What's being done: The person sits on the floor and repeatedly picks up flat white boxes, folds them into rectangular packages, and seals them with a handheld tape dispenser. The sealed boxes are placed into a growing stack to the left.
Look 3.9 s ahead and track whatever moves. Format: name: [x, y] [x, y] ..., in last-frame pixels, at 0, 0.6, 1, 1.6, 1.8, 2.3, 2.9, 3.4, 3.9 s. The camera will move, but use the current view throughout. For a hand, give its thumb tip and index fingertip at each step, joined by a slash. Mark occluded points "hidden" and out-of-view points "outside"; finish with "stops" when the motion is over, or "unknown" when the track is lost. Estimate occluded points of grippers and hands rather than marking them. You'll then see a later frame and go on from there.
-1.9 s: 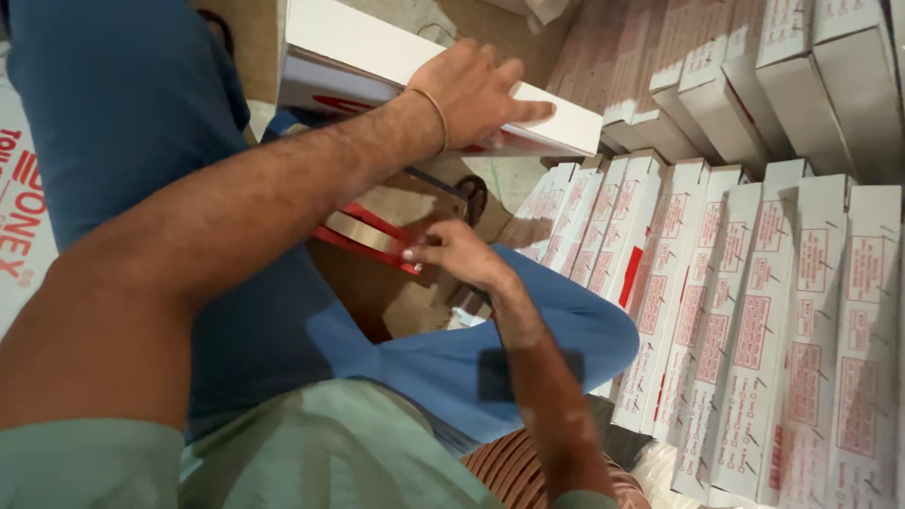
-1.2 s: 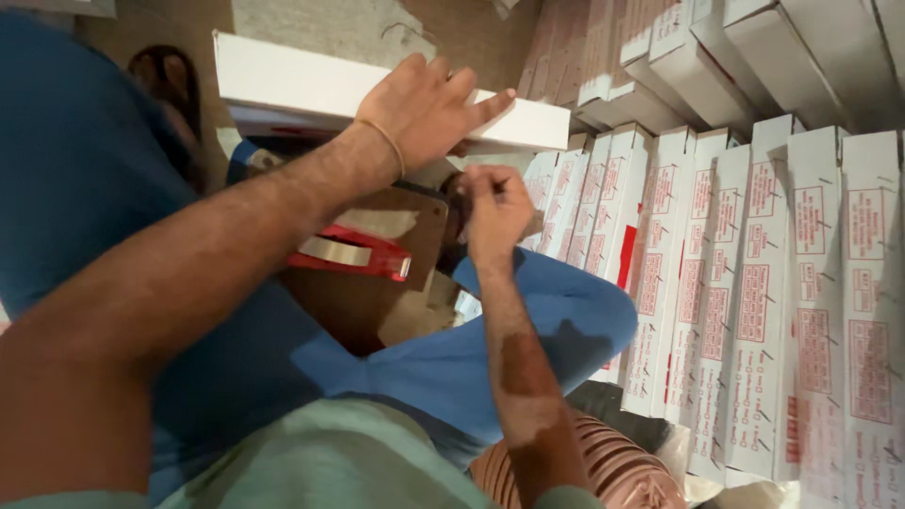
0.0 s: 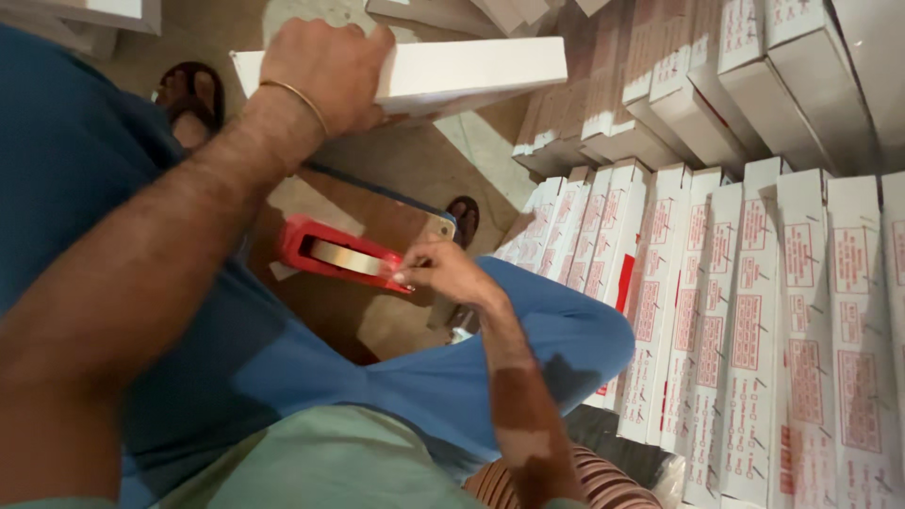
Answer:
white toilet seat cover box: [403, 82] [402, 71] [411, 79] [422, 81] [410, 66] outside outside outside outside
left hand: [389, 117]/[373, 49] [385, 106]/[372, 48] [385, 107]/[375, 32] [405, 78]/[380, 63] [389, 49]/[361, 32] outside outside [79, 285]/[0, 277] [59, 311]/[4, 304]
right hand: [404, 281]/[406, 275] [431, 273]/[432, 273] [411, 152]/[416, 155] [400, 117]/[408, 139] [416, 119]/[433, 144] [469, 133]/[481, 154] [456, 139]/[465, 163] [492, 126]/[496, 149] [480, 137]/[488, 163]

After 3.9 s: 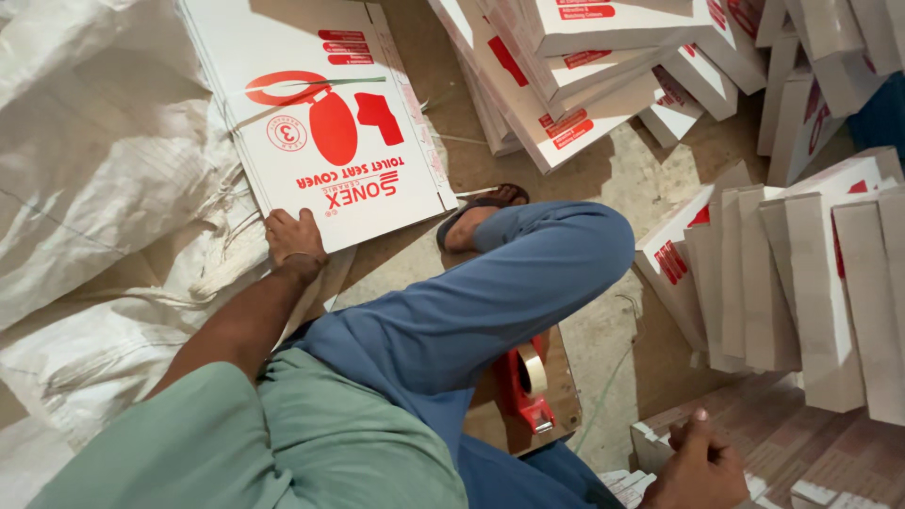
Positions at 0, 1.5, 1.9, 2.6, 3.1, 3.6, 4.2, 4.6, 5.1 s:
white toilet seat cover box: [318, 120] outside [862, 390] [682, 346] [655, 340] [719, 367] [726, 389] [745, 401] [730, 401]
left hand: [314, 247]/[301, 221] [703, 61]/[715, 53] [661, 275]/[652, 234] [700, 362]/[753, 373] [660, 420]/[674, 424] [693, 263]/[684, 223] [667, 271]/[667, 251] [685, 261]/[681, 243] [671, 247]/[664, 261]
right hand: [700, 409]/[685, 427] [756, 472]/outside outside [720, 395]/[709, 391] [702, 378]/[712, 403] [717, 359]/[724, 382] outside [719, 482]/[726, 476] outside/[726, 496]

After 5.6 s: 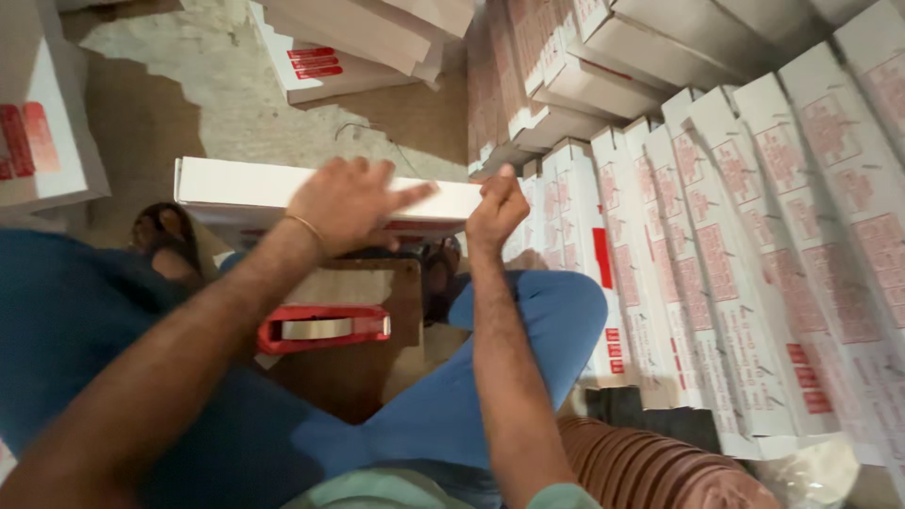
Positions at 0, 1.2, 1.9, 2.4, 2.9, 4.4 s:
white toilet seat cover box: [332, 205] [325, 187] [337, 194] [316, 144] [298, 151] [342, 153]
left hand: [387, 234]/[420, 182] [392, 198]/[414, 148] [395, 188]/[437, 175] [281, 188]/[252, 115] [281, 180]/[250, 146] [315, 200]/[313, 135]
right hand: [506, 166]/[485, 190] [411, 297]/[411, 302] [426, 195]/[425, 206] [382, 331]/[375, 318] [412, 316]/[427, 313] [341, 184]/[363, 200]

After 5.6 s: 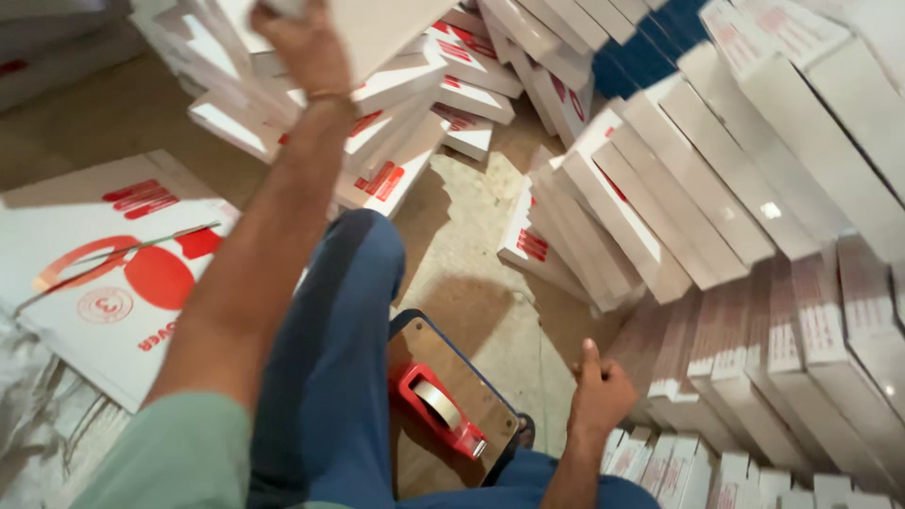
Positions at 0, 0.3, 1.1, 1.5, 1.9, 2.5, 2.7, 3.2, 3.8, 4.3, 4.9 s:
white toilet seat cover box: [371, 28] [329, 60] [329, 60] hidden hidden hidden hidden hidden hidden hidden hidden
white toilet seat cover box: [113, 269] [113, 269] [147, 265] [113, 180] [580, 188] [554, 341] [536, 324] [542, 309] [532, 307] [527, 302] [536, 309]
left hand: outside [346, 198]/[332, 183] [163, 334]/[136, 348] [144, 269]/[129, 260] [337, 176]/[363, 157] [550, 314]/[574, 272] [565, 336]/[610, 327] [582, 341]/[619, 339] [578, 378]/[579, 379] [551, 219]/[526, 181] [505, 258]/[490, 230]
right hand: [588, 343]/[583, 373] [593, 347]/[587, 372] [622, 365]/[611, 389] [603, 366]/[600, 379] [663, 388]/[748, 403] [592, 373]/[601, 372] [576, 365]/[581, 355] [613, 355]/[608, 348] [605, 328]/[618, 340] [586, 302]/[601, 315] [641, 352]/[680, 353]

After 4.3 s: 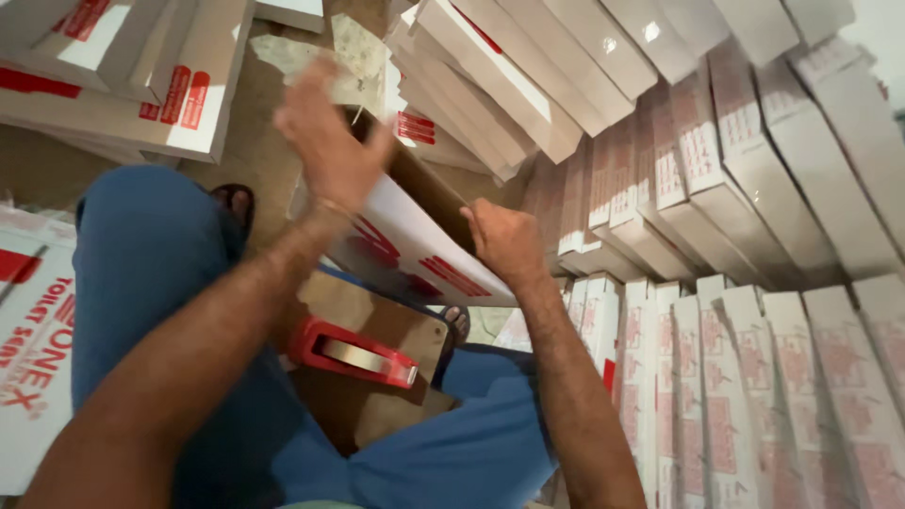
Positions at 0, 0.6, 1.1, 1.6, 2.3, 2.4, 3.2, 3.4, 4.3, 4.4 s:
white toilet seat cover box: [403, 226] [438, 231] [434, 228] [433, 244] [438, 259] [431, 252] [425, 229] [419, 232] [440, 243] [439, 244]
red tape dispenser: [353, 355] [353, 355] [353, 355] [353, 355] [353, 355] [353, 355] [373, 336] [369, 338] [386, 337] [386, 337]
left hand: [394, 124]/[343, 80] [365, 180]/[336, 150] [357, 153]/[341, 146] [326, 158]/[330, 153] [467, 287]/[503, 251] [469, 283]/[507, 254] [464, 262]/[501, 224] [464, 263]/[501, 223] [467, 248]/[511, 230] [469, 249]/[515, 242]
right hand: [463, 212]/[481, 222] [533, 245]/[569, 236] [526, 252]/[539, 241] [558, 272]/[556, 265] [589, 270]/[552, 283] [561, 264]/[544, 266] [388, 363]/[392, 338] [410, 360]/[418, 362] [505, 258]/[495, 266] [503, 262]/[492, 273]

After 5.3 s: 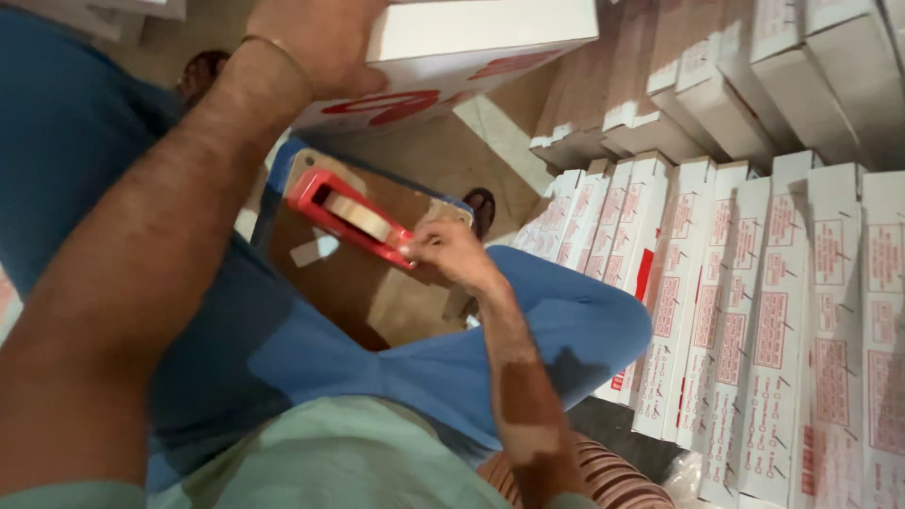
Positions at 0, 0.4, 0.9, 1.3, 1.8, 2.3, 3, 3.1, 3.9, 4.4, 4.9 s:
white toilet seat cover box: [438, 57] [434, 51] [452, 66] [465, 69] [455, 80] [422, 59] outside outside outside hidden hidden
white toilet seat cover box: outside outside outside outside outside outside outside outside outside hidden [563, 143]
left hand: [379, 81]/[374, 19] [377, 81]/[373, 22] [389, 107]/[380, 44] [395, 107]/[387, 47] [441, 79]/[387, 66] [369, 57]/outside outside outside outside outside [42, 42]/[105, 8]
right hand: [404, 253]/[413, 256] [431, 263]/[443, 265] [448, 183]/[450, 181] [428, 85]/[427, 105] [423, 111]/[445, 132] [527, 118]/[526, 148] [524, 139]/[519, 167] [529, 144]/[525, 172] [532, 150]/[522, 179] [530, 143]/[528, 162] [677, 195]/[724, 197]

